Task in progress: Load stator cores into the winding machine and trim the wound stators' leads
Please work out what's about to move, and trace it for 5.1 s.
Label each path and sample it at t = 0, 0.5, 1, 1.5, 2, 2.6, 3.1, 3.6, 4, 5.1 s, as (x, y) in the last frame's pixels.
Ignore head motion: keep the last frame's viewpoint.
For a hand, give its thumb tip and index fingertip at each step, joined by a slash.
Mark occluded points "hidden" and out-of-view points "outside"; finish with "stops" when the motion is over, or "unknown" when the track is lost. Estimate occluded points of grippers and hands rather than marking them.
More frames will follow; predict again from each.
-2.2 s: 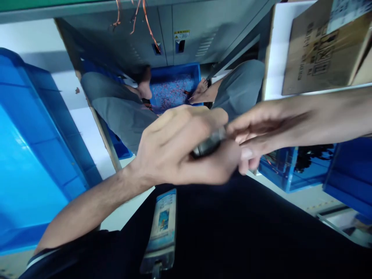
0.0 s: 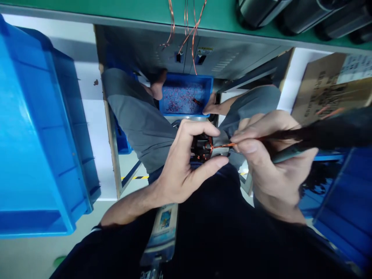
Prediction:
copper-wound stator: (210, 147) (191, 132) (186, 139) (179, 142) (162, 116) (194, 139) (183, 139) (176, 141) (174, 137) hidden
blue-handled wire cutters: (302, 143) (264, 128) (223, 163) (215, 159) (177, 112) (223, 147) (220, 157) (217, 159) (214, 156) (219, 154)
left hand: (226, 164)/(218, 135) (193, 140)/(180, 135) (196, 159)/(180, 147) (194, 156)/(175, 149) (169, 115)/(159, 114) (209, 140)/(196, 112) (186, 148)/(190, 118) (183, 164)/(179, 119) (178, 161)/(178, 115) unknown
right hand: (236, 141)/(226, 140) (226, 156)/(226, 138) (219, 175)/(204, 153) (202, 172)/(197, 159) (174, 112)/(176, 123) (197, 172)/(208, 160) (212, 166)/(202, 137) (211, 165)/(195, 136) (211, 161)/(193, 133) (210, 158)/(194, 135)

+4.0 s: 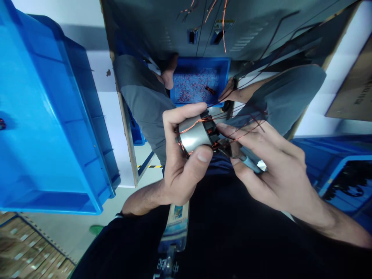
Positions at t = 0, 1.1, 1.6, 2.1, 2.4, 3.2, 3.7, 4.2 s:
copper-wound stator: (198, 135) hidden (195, 150) (200, 145) (203, 149) (212, 156) (216, 156) hidden
blue-handled wire cutters: (241, 155) (248, 153) (249, 158) (243, 159) (245, 156) (255, 158) (257, 156) (259, 162)
right hand: (235, 159)/(218, 128) (234, 156)/(219, 131) (233, 159)/(220, 129) (229, 159)/(221, 126) (232, 158)/(222, 131) (232, 162)/(234, 115) (233, 165)/(232, 124) (236, 164)/(232, 123)

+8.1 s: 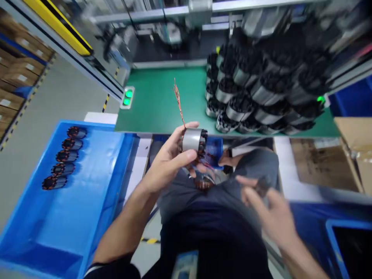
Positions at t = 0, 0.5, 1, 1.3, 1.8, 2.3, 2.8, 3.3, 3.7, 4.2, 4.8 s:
copper-wound stator: (194, 143) (204, 194) (194, 182) (189, 176) (189, 176) (189, 174) (186, 159) (194, 174) (196, 190) (192, 185) (189, 182)
blue-handled wire cutters: (262, 188) (230, 187) (235, 199) (219, 207) (214, 198) (212, 192) (195, 164) (204, 162) (218, 208) (217, 198) (218, 185)
left hand: (202, 151)/(198, 126) (216, 207)/(214, 186) unknown
right hand: (242, 190)/(233, 183) (208, 186)/(210, 187) (220, 203)/(217, 194) (216, 213)/(208, 203) (211, 206)/(200, 193) (201, 194)/(202, 195) (190, 155)/(192, 165) (197, 169)/(195, 170) (205, 208)/(201, 196) (217, 200)/(203, 179) (212, 189)/(203, 171)

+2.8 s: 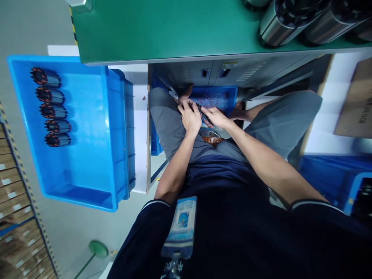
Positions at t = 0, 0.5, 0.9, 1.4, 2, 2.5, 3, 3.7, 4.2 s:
copper-wound stator: (193, 111) (210, 123) (216, 143) (212, 136) (207, 132) (213, 133) (216, 137) (212, 128) (208, 124)
blue-handled wire cutters: (205, 116) (223, 107) (244, 163) (242, 151) (242, 136) (242, 138) (243, 138) (225, 125) (237, 138)
left hand: (194, 104)/(193, 104) (214, 130)/(208, 118) (204, 130)/(223, 125) (211, 140)/(213, 120) (203, 131)/(209, 119) (214, 126)/(211, 127) (220, 127)/(216, 134) (208, 111)/(204, 125) (209, 114)/(202, 116)
right hand: (199, 106)/(201, 119) (214, 117)/(209, 121) (224, 163)/(221, 150) (238, 154)/(226, 129) (232, 142)/(223, 120) (235, 142)/(228, 112) (235, 143)/(230, 116) (220, 127)/(210, 116) (235, 142)/(220, 113)

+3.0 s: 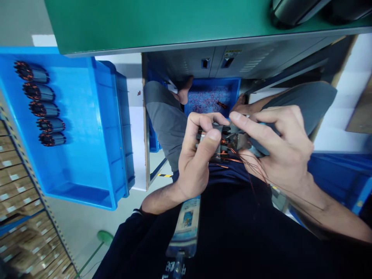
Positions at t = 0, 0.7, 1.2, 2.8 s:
copper-wound stator: (213, 143) (209, 128) (205, 126) (53, 156)
blue-handled wire cutters: (245, 139) (225, 122) (241, 140) hidden
left hand: (218, 129)/(214, 137) (206, 108)/(201, 123) (206, 112)/(199, 114) (66, 154)/(51, 150)
right hand: (236, 144)/(231, 116) (220, 125)/(209, 113) (237, 142)/(220, 111) unknown

